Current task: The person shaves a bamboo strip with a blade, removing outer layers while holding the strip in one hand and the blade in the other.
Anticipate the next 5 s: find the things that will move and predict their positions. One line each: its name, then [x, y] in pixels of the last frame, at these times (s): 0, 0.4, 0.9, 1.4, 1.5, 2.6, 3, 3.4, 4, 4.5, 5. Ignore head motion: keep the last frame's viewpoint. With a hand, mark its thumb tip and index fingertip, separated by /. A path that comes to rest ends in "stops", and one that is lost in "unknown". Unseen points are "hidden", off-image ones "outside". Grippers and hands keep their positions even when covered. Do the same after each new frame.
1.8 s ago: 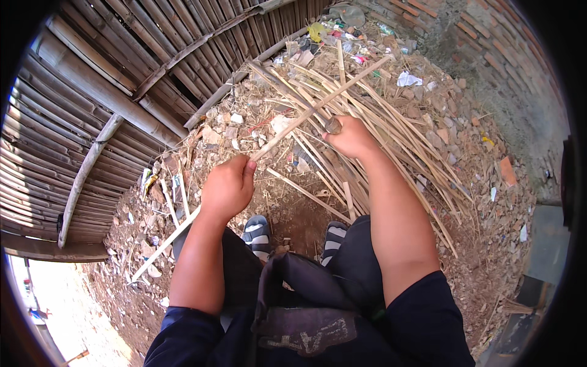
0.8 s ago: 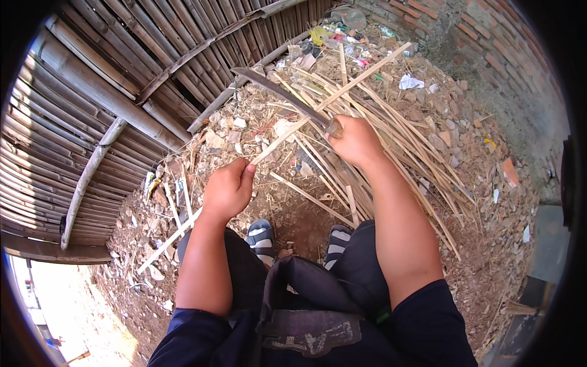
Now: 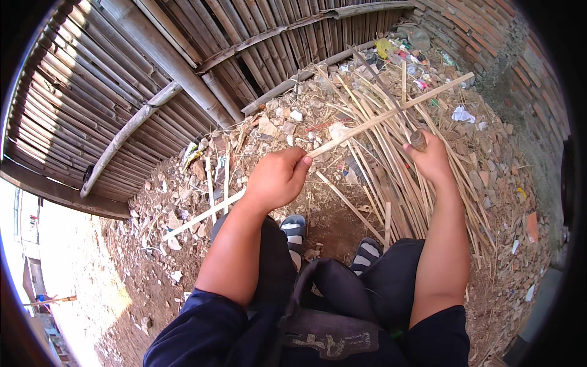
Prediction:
long thin bamboo strip: [319, 150] [316, 151] [320, 148] [321, 144] [322, 143] [344, 144] [335, 147] [326, 148] [325, 152] stops
machete with wooden handle: [393, 101] [324, 139] [330, 136] [346, 118] [339, 125] [362, 79] [319, 115] [315, 133] [335, 114] [344, 114] [328, 119]
left hand: [307, 160]/[298, 166] [301, 161]/[296, 167] [299, 161]/[293, 165] [300, 159]/[294, 163] [299, 160]/[293, 163] [310, 167]/[302, 158] [315, 160]/[310, 156] [309, 156]/[304, 163] [315, 163]/[305, 170] [309, 165]/[299, 171] [308, 165]/[299, 169]
right hand: [396, 148]/[402, 144] [372, 163]/[377, 150] [382, 159]/[381, 146] [389, 153]/[390, 138] [386, 156]/[386, 140] [361, 154]/[361, 142] [359, 162]/[365, 147] [363, 167]/[366, 151] [369, 159]/[373, 152] [374, 155]/[377, 152] [374, 153]/[379, 149]

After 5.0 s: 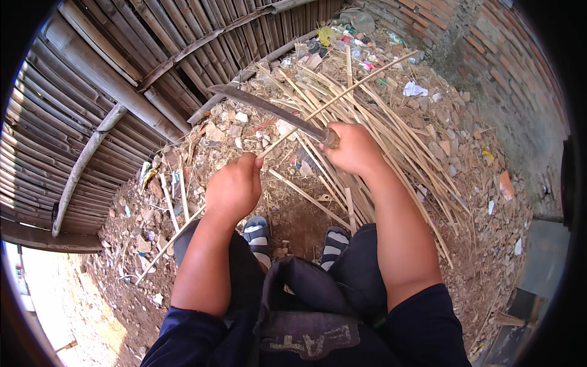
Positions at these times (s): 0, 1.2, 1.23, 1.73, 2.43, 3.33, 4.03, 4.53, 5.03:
machete with wooden handle: [278, 112] [282, 110] [283, 108] [275, 117] [268, 126] [305, 99] [271, 120] [266, 119] [274, 109]
right hand: [329, 142]/[335, 136] [318, 155]/[322, 149] [319, 152]/[323, 148] [323, 150]/[325, 141] [323, 152]/[325, 144] [333, 142]/[336, 133] [317, 156]/[317, 144] [322, 152]/[322, 145] [322, 148]/[326, 143]

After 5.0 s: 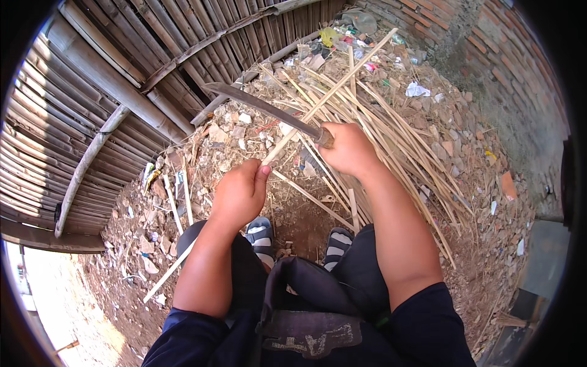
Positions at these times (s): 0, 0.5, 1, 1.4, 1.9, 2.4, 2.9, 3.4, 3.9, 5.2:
long thin bamboo strip: [274, 153] [276, 153] [272, 152] [271, 153] [274, 152] [265, 152] [251, 169] [235, 214] [218, 233] [216, 240]
machete with wooden handle: [272, 111] [297, 96] [274, 106] [259, 121] [307, 88] [365, 76] [253, 149] [233, 186] [233, 193] [233, 162]
left hand: [266, 168]/[258, 175] [270, 169]/[261, 174] [261, 169]/[255, 174] [262, 169]/[257, 174] [264, 167]/[259, 170] [253, 166]/[250, 170] [237, 200]/[235, 202] [217, 279]/[212, 273] [200, 302]/[190, 295] [197, 291]/[194, 298]
right hand: [321, 148]/[324, 143] [325, 138]/[327, 134] [322, 147]/[321, 133] [317, 150]/[318, 142] [334, 137]/[338, 130] [358, 118]/[363, 114] [320, 163]/[320, 154] [297, 192]/[288, 176] [290, 201]/[284, 186] [286, 185]/[288, 172]

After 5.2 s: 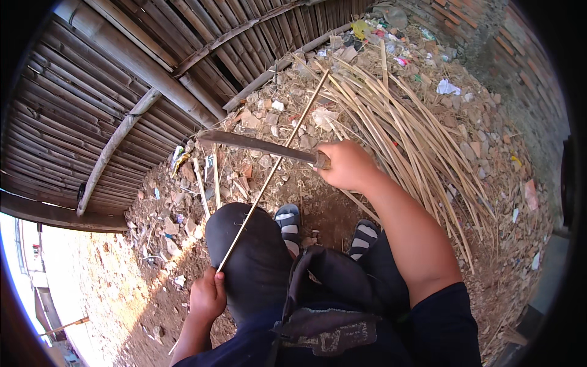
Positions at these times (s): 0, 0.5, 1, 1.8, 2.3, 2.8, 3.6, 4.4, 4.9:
machete with wooden handle: [268, 147] [257, 185] [250, 173] [253, 188] [272, 150] [255, 183] [281, 140] [297, 126] [335, 99]
right hand: [319, 172]/[322, 160] [317, 190]/[314, 180] [309, 193]/[306, 187] [311, 196]/[311, 182] [322, 177]/[323, 169] [316, 186]/[318, 175] [335, 165]/[330, 156] [344, 155]/[341, 144] [361, 143]/[364, 130]

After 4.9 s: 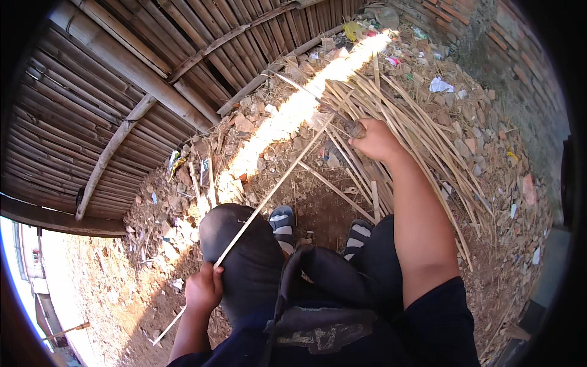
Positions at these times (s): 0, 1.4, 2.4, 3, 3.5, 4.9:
machete with wooden handle: [321, 100] [371, 89] [235, 202] [245, 177] [253, 160] [257, 162]
right hand: [348, 142]/[352, 129] [376, 115]/[382, 114] [295, 207]/[294, 197] [302, 192]/[300, 182] [303, 185]/[299, 174] [308, 180]/[309, 168]

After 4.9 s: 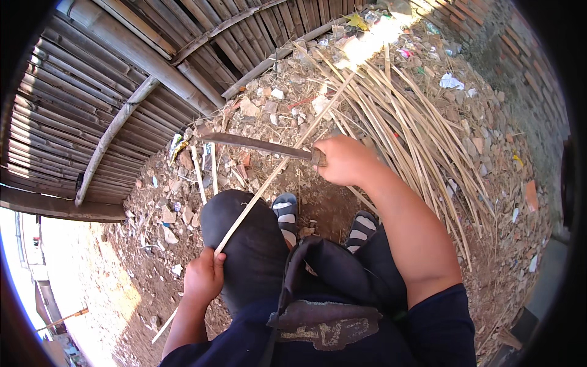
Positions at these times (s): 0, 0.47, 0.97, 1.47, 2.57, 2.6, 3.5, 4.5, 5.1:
machete with wooden handle: [266, 147] [258, 150] [265, 158] [256, 171] [244, 171] [246, 172] [297, 111] [297, 98] [263, 149]
right hand: [319, 168]/[320, 156] [318, 167]/[317, 152] [326, 169]/[329, 153] [321, 183]/[319, 165] [307, 182]/[304, 166] [307, 182]/[304, 166] [331, 146]/[337, 137] [334, 136]/[340, 131] [325, 161]/[327, 149]

